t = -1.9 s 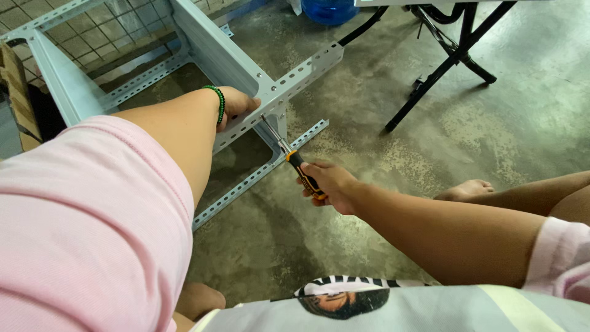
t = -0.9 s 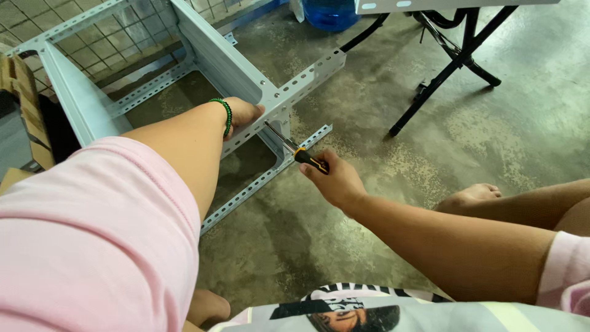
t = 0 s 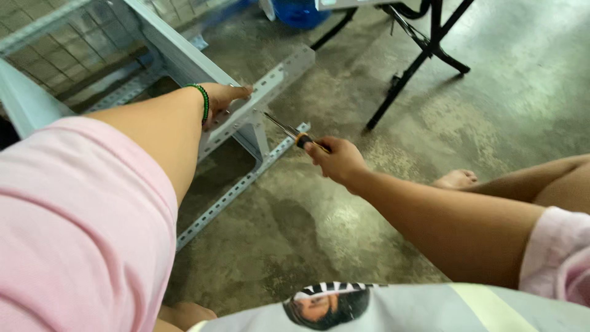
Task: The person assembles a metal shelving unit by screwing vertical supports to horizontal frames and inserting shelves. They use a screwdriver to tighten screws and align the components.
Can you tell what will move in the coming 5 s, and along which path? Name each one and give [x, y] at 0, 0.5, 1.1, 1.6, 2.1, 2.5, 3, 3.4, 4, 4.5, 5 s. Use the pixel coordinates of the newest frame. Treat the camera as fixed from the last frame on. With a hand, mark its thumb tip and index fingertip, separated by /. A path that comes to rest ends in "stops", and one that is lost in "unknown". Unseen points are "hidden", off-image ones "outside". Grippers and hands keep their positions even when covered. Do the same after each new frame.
black and orange screwdriver: [301, 139] [301, 138] [301, 136] [304, 139] [297, 147] [298, 147] [307, 143] [311, 153] [303, 148] stops
gray metal shelving unit: [147, 81] [162, 75] [153, 80] [143, 95] [153, 85] [156, 92] [151, 86] [148, 82] [158, 79] stops
left hand: [248, 91]/[230, 109] [262, 89]/[248, 105] [262, 96]/[250, 112] [265, 97]/[253, 113] [267, 96]/[253, 114] [266, 97]/[244, 112] [260, 89]/[260, 115] [262, 85]/[263, 117] [264, 82]/[267, 110] [265, 80]/[265, 115] [266, 86]/[266, 114]
right hand: [304, 144]/[308, 154] [303, 147]/[313, 146] [304, 141]/[314, 137] [306, 152]/[314, 151] [301, 137]/[294, 160] [304, 138]/[293, 161] [302, 154]/[310, 152] [307, 160]/[314, 159] [299, 153]/[306, 155] [293, 165]/[311, 146] [300, 158]/[315, 142]

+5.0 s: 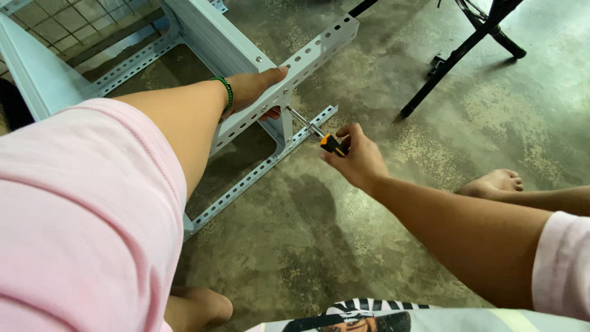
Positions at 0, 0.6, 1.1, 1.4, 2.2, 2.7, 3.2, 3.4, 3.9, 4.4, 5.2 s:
black and orange screwdriver: [327, 141] [324, 142] [322, 142] [321, 142] [328, 145] [342, 139] outside outside outside outside outside
gray metal shelving unit: [164, 65] [166, 61] [172, 59] [170, 57] [162, 66] [148, 72] [110, 111] [110, 111] [110, 111] [118, 132] [97, 154]
left hand: [286, 70]/[283, 101] [286, 68]/[278, 102] [289, 70]/[280, 101] [289, 68]/[283, 101] [283, 79]/[263, 98] [277, 91]/[246, 98] [269, 38]/[261, 12] outside [300, 92]/[288, 54] [227, 180]/[201, 149] [169, 148]/[182, 168]
right hand: [320, 153]/[338, 136] [326, 136]/[320, 144] [320, 139]/[321, 155] [320, 138]/[319, 155] [318, 139]/[326, 162] [333, 156]/[337, 151] outside outside outside [287, 68]/[287, 37] [300, 88]/[297, 95]

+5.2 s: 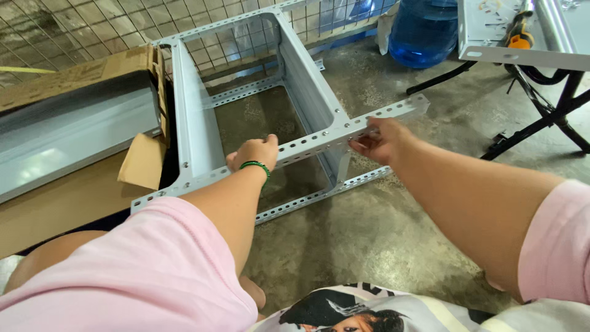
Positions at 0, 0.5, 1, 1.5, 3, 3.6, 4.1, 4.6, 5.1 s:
gray metal shelving unit: [258, 120] [266, 124] [299, 97] [266, 99] [274, 100] [278, 113] [278, 118] [293, 113] [289, 113]
left hand: [268, 137]/[268, 154] [242, 110]/[245, 125] [258, 104]/[268, 118] [186, 107]/[194, 124] [193, 92]/[226, 93] [234, 140]/[244, 144] [251, 177]/[259, 181] [306, 181]/[311, 181] [230, 119]/[239, 113]
right hand: [372, 121]/[367, 126] [370, 53]/[371, 62] outside [302, 35]/[300, 39] [288, 132]/[285, 133] [331, 161]/[331, 162] [344, 120]/[356, 108] [308, 198]/[314, 180] [326, 203]/[320, 192]

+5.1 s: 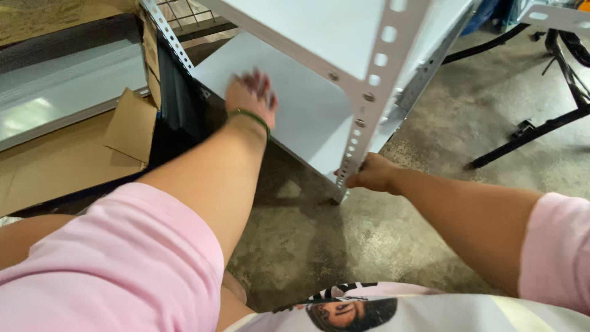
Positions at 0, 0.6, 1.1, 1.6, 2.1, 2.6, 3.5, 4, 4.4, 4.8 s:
gray metal shelving unit: [318, 74] [327, 61] [319, 66] [311, 70] [331, 74] [324, 87] [341, 71] [341, 71] [341, 71] [346, 86]
left hand: [243, 77]/[253, 71] outside outside [217, 133]/[221, 135] [245, 129]/[243, 136] [250, 155]/[251, 154] [243, 139]/[234, 150] [236, 131]/[229, 141] [202, 142]/[191, 148] [152, 159]/[136, 168]
right hand: [348, 186]/[341, 172] [394, 130]/[408, 117] [438, 98]/[444, 92] [390, 92]/[384, 92] [350, 126]/[350, 129] [338, 139]/[337, 139] [355, 133]/[365, 120] [357, 110]/[376, 91] [370, 78]/[381, 56] [349, 65]/[366, 29]

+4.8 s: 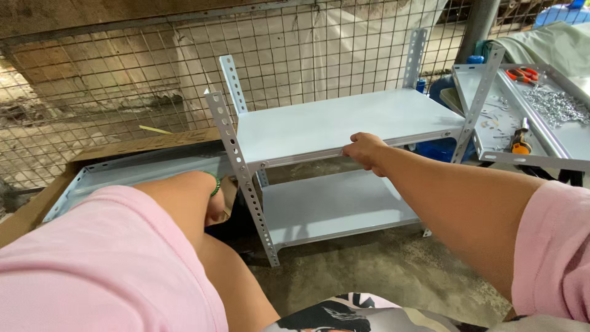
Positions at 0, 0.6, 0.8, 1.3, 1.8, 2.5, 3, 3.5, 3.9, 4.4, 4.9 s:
gray metal shelving unit: [339, 157] [343, 152] [345, 150] [337, 143] [340, 148] [338, 147] [341, 152] [336, 147] stops
left hand: [233, 200]/[221, 205] [244, 188]/[228, 196] [268, 168]/[254, 181] [284, 168]/[279, 143] [277, 166]/[275, 144] [278, 159]/[278, 141] [247, 149]/[249, 142] [232, 149]/[221, 128] [230, 152]/[219, 126] [231, 153]/[224, 131] [237, 149]/[215, 129]
right hand: [343, 151]/[352, 138] [358, 144]/[364, 127] [362, 144]/[368, 127] [389, 143]/[394, 130] [384, 152]/[387, 123] [383, 165]/[381, 127] [386, 174]/[385, 134] [396, 160]/[392, 127] [399, 158]/[393, 129] [406, 160]/[395, 130] [404, 150]/[391, 131]

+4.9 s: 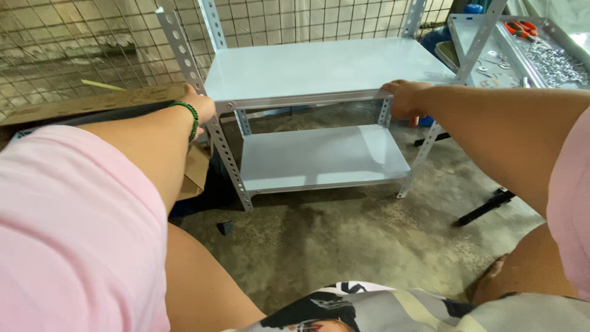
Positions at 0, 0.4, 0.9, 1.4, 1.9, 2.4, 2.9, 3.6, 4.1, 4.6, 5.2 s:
gray metal shelving unit: [327, 106] [332, 108] [333, 104] [333, 104] [331, 105] [333, 104] [330, 102] [330, 105] [332, 113] [350, 125] [323, 133]
left hand: [212, 110]/[185, 85] [212, 113]/[189, 87] [210, 117]/[196, 92] [217, 117]/[202, 93] [221, 121]/[209, 95] [211, 111]/[196, 100] [215, 112]/[197, 96] [245, 107]/[222, 91] [307, 113]/[282, 101] [302, 103]/[292, 89] [287, 181]/[276, 178]
right hand: [400, 113]/[386, 92] [417, 125]/[395, 89] [416, 122]/[394, 87] [404, 123]/[392, 88] [406, 120]/[390, 102] [429, 138]/[436, 130] [450, 87]/[465, 70] [470, 53]/[483, 44] [472, 85]/[490, 74] [439, 128]/[439, 116] [267, 124]/[281, 133]

